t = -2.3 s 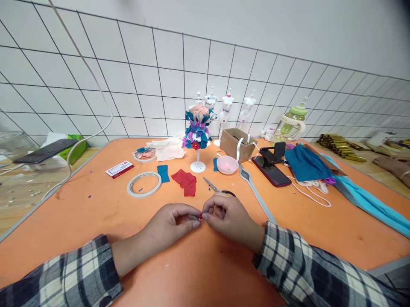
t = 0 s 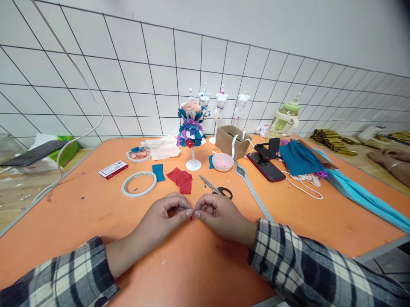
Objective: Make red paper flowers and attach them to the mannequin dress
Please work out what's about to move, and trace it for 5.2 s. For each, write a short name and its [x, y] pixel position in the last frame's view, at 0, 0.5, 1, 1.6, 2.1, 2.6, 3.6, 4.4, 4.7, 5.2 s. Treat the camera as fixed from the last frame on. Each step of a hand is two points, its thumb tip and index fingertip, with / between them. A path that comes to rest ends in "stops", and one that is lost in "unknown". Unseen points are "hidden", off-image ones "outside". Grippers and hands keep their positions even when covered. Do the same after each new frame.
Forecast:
small folded red paper flower: [192, 215] [189, 208] [192, 208] [196, 204] [197, 207] [194, 208] [195, 217] [195, 216] [193, 210] [195, 209]
left hand: [193, 209]/[191, 216] [190, 203]/[188, 208] [192, 204]/[190, 208] [197, 212]/[193, 214] [193, 211]/[193, 213] [196, 215]/[193, 216] [195, 216]/[190, 224] [195, 209]/[191, 216] [192, 204]/[187, 211] [193, 205]/[191, 206]
right hand: [195, 216]/[196, 216] [193, 218]/[193, 215] [192, 215]/[194, 215] [195, 210]/[198, 208] [197, 215]/[200, 214] [197, 216]/[199, 216] [198, 216]/[194, 216] [195, 212]/[198, 213] [196, 208]/[199, 209] [197, 207]/[199, 209]

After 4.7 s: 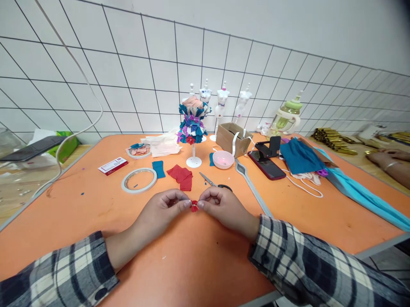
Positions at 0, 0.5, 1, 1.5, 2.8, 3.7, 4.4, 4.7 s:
left hand: [193, 201]/[188, 207] [194, 201]/[192, 203] [194, 204]/[192, 209] [193, 205]/[191, 209] [196, 207]/[196, 206] [197, 209]/[198, 207] [193, 203]/[191, 209] [196, 205]/[195, 203]

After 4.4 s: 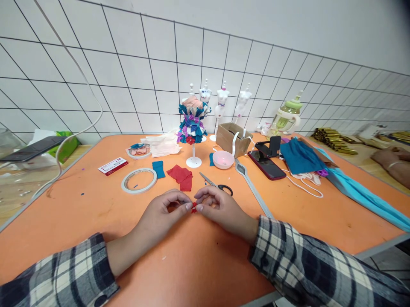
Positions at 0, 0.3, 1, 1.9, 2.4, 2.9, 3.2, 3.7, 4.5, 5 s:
left hand: [193, 204]/[191, 210] [196, 206]/[195, 204] [192, 204]/[192, 208] [193, 154]/[186, 148] [195, 159]/[194, 160] [195, 161]/[195, 161] [195, 161]/[196, 161] [196, 161]/[197, 160] [194, 161]/[195, 161] [189, 159]/[192, 155]
right hand: [195, 209]/[197, 205] [196, 207]/[199, 206] [197, 204]/[197, 201] [203, 143]/[203, 143] [198, 144]/[199, 146] [199, 142]/[201, 145] [201, 143]/[209, 145] [202, 145]/[202, 144] [209, 146]/[212, 146] [213, 146]/[214, 142]

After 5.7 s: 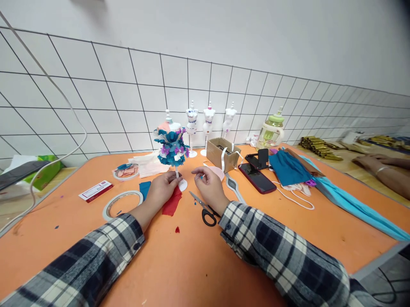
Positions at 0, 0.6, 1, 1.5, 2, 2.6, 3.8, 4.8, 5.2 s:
mini mannequin with paper flower dress: [172, 147] [184, 150] [184, 150] [183, 151] [183, 152] [181, 149] [179, 152] stops
white tape roll: [122, 206] [122, 206] [122, 206] [122, 206] [122, 206] [122, 206] [120, 196] [162, 222] [167, 242]
left hand: [181, 179]/[182, 178] [183, 184]/[187, 178] [184, 183]/[187, 180] [182, 184]/[187, 181] [183, 185]/[185, 186] [184, 180]/[180, 174] [118, 195]/[122, 205] [164, 251]/[177, 239] [158, 257]/[177, 263]
right hand: [194, 180]/[191, 174] [184, 174]/[189, 169] [184, 170]/[188, 170] [188, 174]/[190, 170] [181, 181]/[184, 175] [191, 196]/[188, 194] [208, 207]/[208, 206] [180, 247]/[177, 242] [175, 266]/[178, 237]

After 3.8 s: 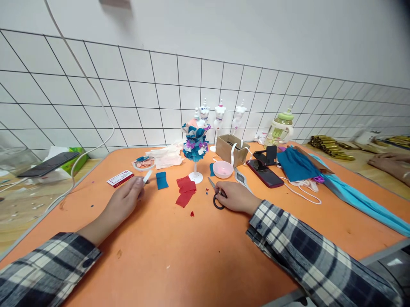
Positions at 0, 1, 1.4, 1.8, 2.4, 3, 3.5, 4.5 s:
white tape roll: [143, 181] [182, 203] [186, 219] [191, 227] [177, 228] [180, 209] stops
left hand: [142, 179]/[145, 188] [183, 226]/[195, 217] [178, 231]/[194, 237] [188, 238]/[197, 243] [170, 231]/[175, 235] [187, 228]/[188, 228] [187, 228]/[196, 210] [188, 228]/[196, 211]
right hand: [219, 195]/[218, 195] [197, 223]/[195, 219] [195, 236]/[196, 214] [198, 256]/[191, 202] [191, 240]/[192, 227] [188, 227]/[195, 212] [192, 219]/[192, 208] [193, 220]/[195, 212]

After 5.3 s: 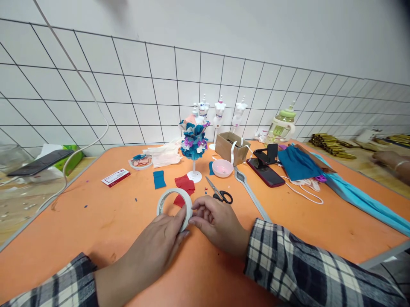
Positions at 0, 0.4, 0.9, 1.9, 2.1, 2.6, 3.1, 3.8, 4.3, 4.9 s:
left hand: [184, 230]/[193, 209] [185, 231]/[193, 208] [185, 230]/[193, 208] [186, 227]/[182, 221] [186, 225]/[177, 227] [185, 225]/[197, 227] [184, 222]/[193, 223] [184, 224]/[197, 225] [186, 226]/[195, 221] [189, 228]/[193, 221]
right hand: [190, 219]/[191, 209] [189, 220]/[192, 211] [190, 219]/[191, 209] [193, 217]/[196, 219] [195, 213]/[198, 216] [188, 223]/[190, 223] [190, 221]/[188, 220] [190, 223]/[191, 221] [199, 218]/[195, 220] [194, 217]/[188, 219]

